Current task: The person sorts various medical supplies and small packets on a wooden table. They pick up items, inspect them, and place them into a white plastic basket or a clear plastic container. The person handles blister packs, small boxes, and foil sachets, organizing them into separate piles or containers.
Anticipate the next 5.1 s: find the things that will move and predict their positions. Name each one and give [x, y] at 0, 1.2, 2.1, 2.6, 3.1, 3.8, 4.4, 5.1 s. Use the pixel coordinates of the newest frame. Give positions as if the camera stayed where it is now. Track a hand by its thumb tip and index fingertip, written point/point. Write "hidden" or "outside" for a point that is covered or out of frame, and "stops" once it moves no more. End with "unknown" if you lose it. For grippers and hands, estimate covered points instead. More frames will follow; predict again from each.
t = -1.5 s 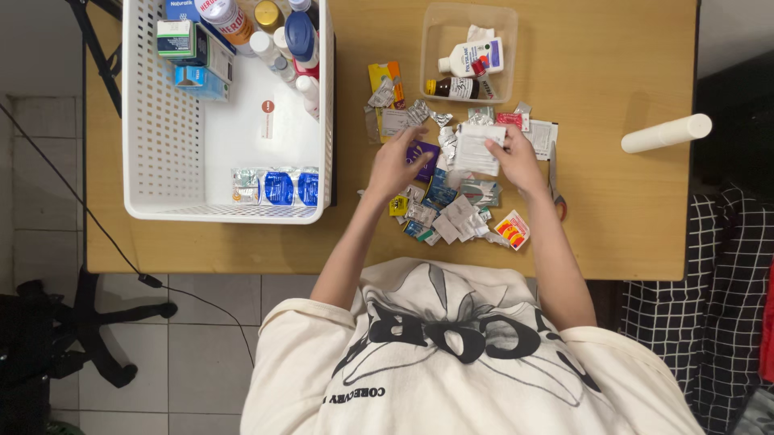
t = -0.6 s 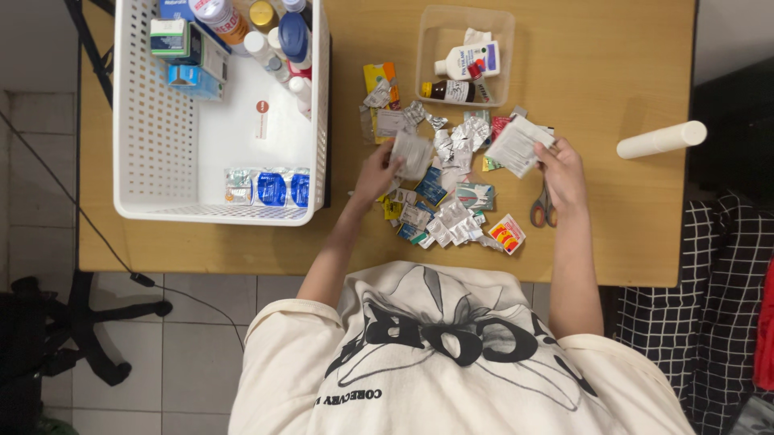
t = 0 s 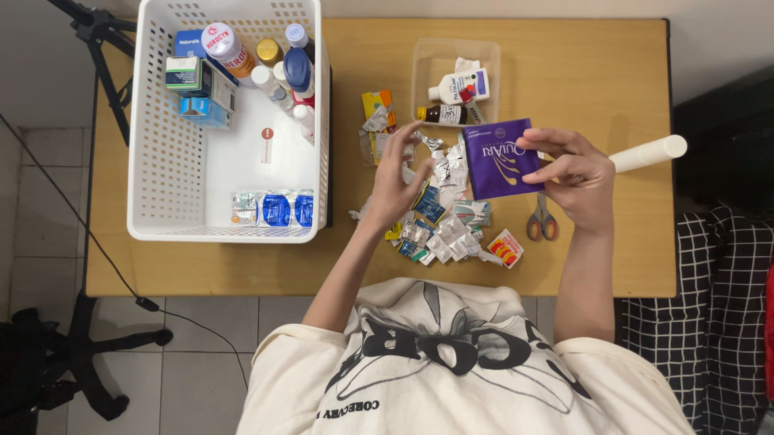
purple QuiAri sachet with white back: [501, 160] [471, 144] [477, 168] [484, 161] [502, 151] [498, 138] [487, 93] [489, 113]
left hand: [434, 162]/[421, 121] [440, 140]/[433, 169] [452, 149]/[450, 155] [451, 131]/[454, 149] [463, 117]/[451, 139] [458, 105]/[456, 113] [475, 141]/[473, 129] [465, 162]/[440, 70]
right hand: [533, 182]/[533, 177] [496, 160]/[499, 164] [483, 151]/[486, 155] [543, 122]/[532, 169] [568, 104]/[560, 167] [552, 92]/[554, 152] [483, 154]/[492, 140] [526, 137]/[549, 94]

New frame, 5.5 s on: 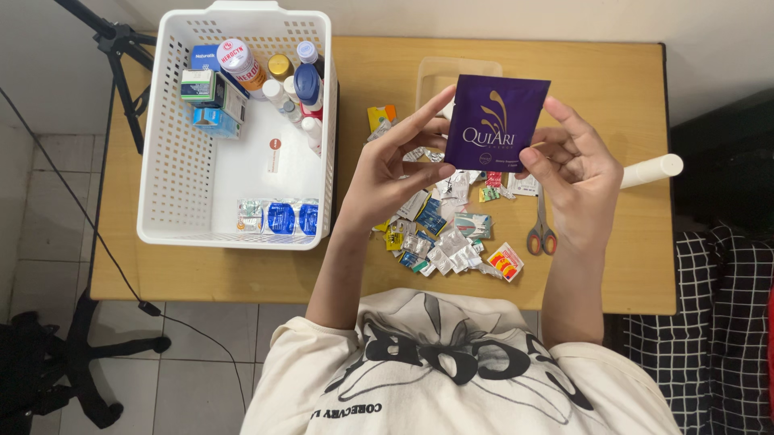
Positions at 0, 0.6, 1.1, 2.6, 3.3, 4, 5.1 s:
purple QuiAri sachet with white back: [496, 123] [506, 130] [394, 169] [345, 177] [300, 174] stops
purple QuiAri sachet with white back: [414, 205] [414, 205] [414, 205] [414, 205] [414, 205] [424, 175] [447, 144]
left hand: [452, 175]/[448, 87] [461, 178]/[456, 95] [382, 176]/[372, 129] [325, 172]/[321, 170] [288, 137]/[283, 117] [373, 148]/[368, 126] [428, 139]/[418, 112]
right hand: [523, 151]/[551, 102] [548, 160]/[562, 112] [431, 166]/[428, 149] [388, 151]/[390, 127] [469, 187]/[471, 172] [426, 203]/[431, 162] [475, 157]/[479, 149]

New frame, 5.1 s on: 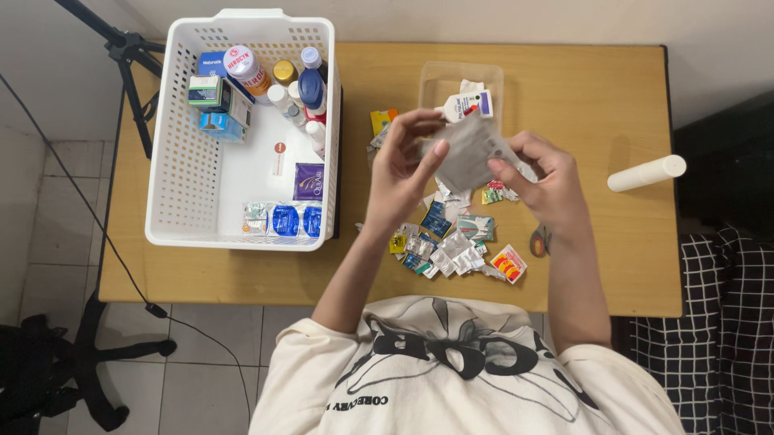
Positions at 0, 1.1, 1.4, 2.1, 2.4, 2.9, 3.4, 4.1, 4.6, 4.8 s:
purple QuiAri sachet with white back: [469, 152] [510, 159] [516, 162] [521, 170] [518, 171] [518, 173] [498, 156] [527, 137] [532, 138] [534, 138]
left hand: [448, 147]/[438, 120] [474, 126]/[476, 142] [475, 134]/[478, 137] [480, 150]/[484, 153] [478, 145]/[487, 149] [476, 144]/[487, 148] [459, 130]/[465, 137] [478, 149]/[483, 155] [474, 152]/[480, 169] [475, 151]/[481, 170]
right hand: [493, 165]/[497, 157] [576, 127]/[560, 170] [580, 132]/[565, 176] [590, 137]/[570, 181] [590, 142]/[569, 184] [589, 151]/[564, 187] [484, 188]/[512, 159] [570, 133]/[555, 164] [585, 134]/[562, 166] [586, 134]/[564, 171]

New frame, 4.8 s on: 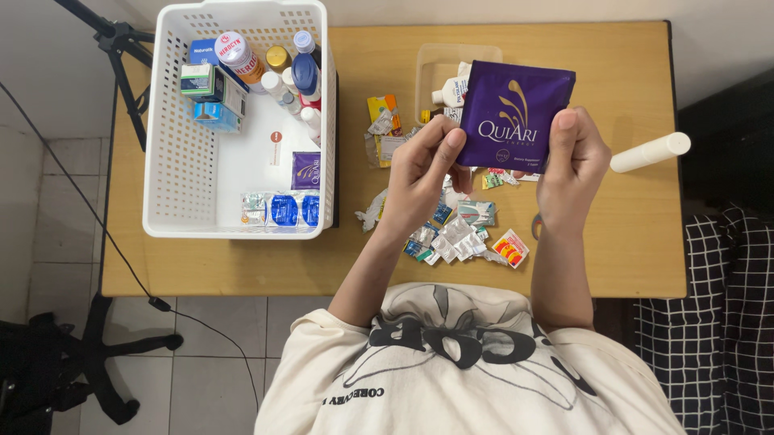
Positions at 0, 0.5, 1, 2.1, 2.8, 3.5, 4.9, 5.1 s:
purple QuiAri sachet with white back: [514, 117] [518, 128] [420, 126] [336, 164] [351, 167] [319, 161] stops
purple QuiAri sachet with white back: [528, 176] [528, 176] [528, 176] [528, 176] [528, 176] [528, 176] [542, 146] [525, 140]
left hand: [455, 134]/[463, 154] [460, 141]/[468, 158] [391, 135]/[387, 125] [319, 138]/[326, 137] [336, 155]/[325, 149] [342, 122]/[339, 95] [439, 157]/[443, 144] [440, 160]/[444, 145]
right hand: [570, 112]/[549, 152] [574, 130]/[552, 161] [456, 125]/[465, 132] [350, 128]/[352, 113] [425, 123]/[431, 111] [530, 197]/[530, 178] [508, 164]/[521, 137] [517, 157]/[532, 133]

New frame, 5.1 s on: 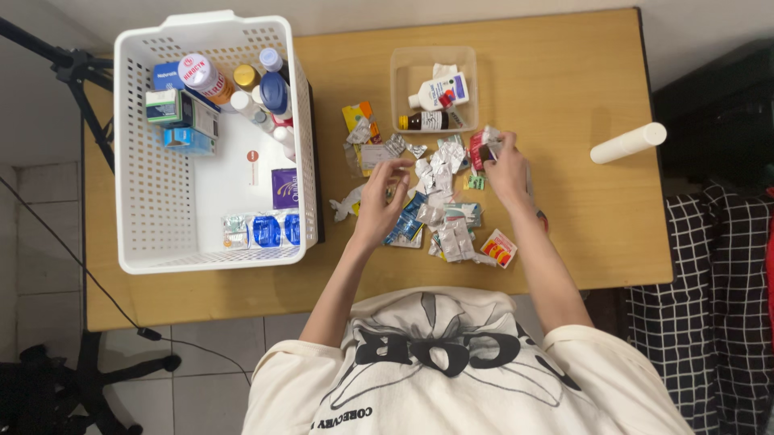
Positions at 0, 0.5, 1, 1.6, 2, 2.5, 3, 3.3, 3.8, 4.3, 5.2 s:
purple QuiAri sachet with white back: [491, 151] [463, 135] [440, 112] [445, 118] [449, 119] [449, 122] [452, 124] [454, 124] [430, 132] [454, 156] [433, 173]
left hand: [407, 180]/[409, 165] [463, 166]/[455, 141] [412, 126]/[385, 76] [407, 155]/[395, 109] [410, 159]/[398, 112] [414, 170]/[399, 113] [416, 171]/[399, 115] [417, 170]/[403, 114] [439, 176]/[446, 172] [446, 174]/[444, 153] [407, 140]/[405, 163]
right hand: [489, 162]/[502, 138] [488, 153]/[507, 113] [487, 129]/[491, 120] [497, 139]/[501, 122] [502, 138]/[506, 115] [502, 142]/[518, 96] [502, 149]/[518, 99] [498, 156]/[519, 100] [445, 193]/[442, 184] [473, 155]/[484, 138] [483, 131]/[472, 164]

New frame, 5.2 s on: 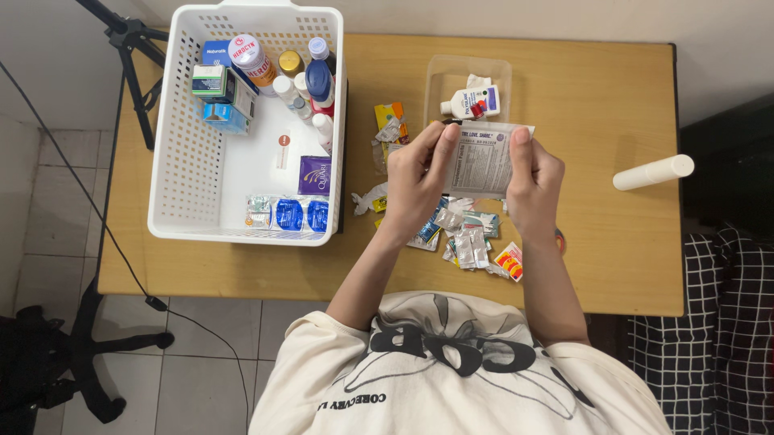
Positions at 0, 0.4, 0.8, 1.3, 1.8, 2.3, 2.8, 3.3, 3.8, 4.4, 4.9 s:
purple QuiAri sachet with white back: [483, 160] [487, 161] [493, 158] [496, 145] [487, 152] [494, 136] [387, 156] [320, 171] [344, 176] [322, 166] [322, 166]
left hand: [453, 130]/[446, 154] [451, 132]/[448, 149] [458, 126]/[456, 140] [464, 115]/[457, 115] [460, 119]/[455, 116] [463, 156]/[473, 132] [367, 149]/[371, 126] [310, 165]/[311, 151] [331, 166]/[311, 146] [315, 139]/[309, 115] [321, 157]/[319, 137]
right hand: [523, 132]/[506, 164] [534, 135]/[525, 162] [543, 130]/[533, 159] [545, 118]/[544, 137] [525, 139]/[533, 151] [457, 180]/[463, 172] [397, 145]/[408, 127] [402, 139]/[413, 117] [443, 151]/[452, 134] [510, 161]/[511, 152] [402, 164]/[403, 125]

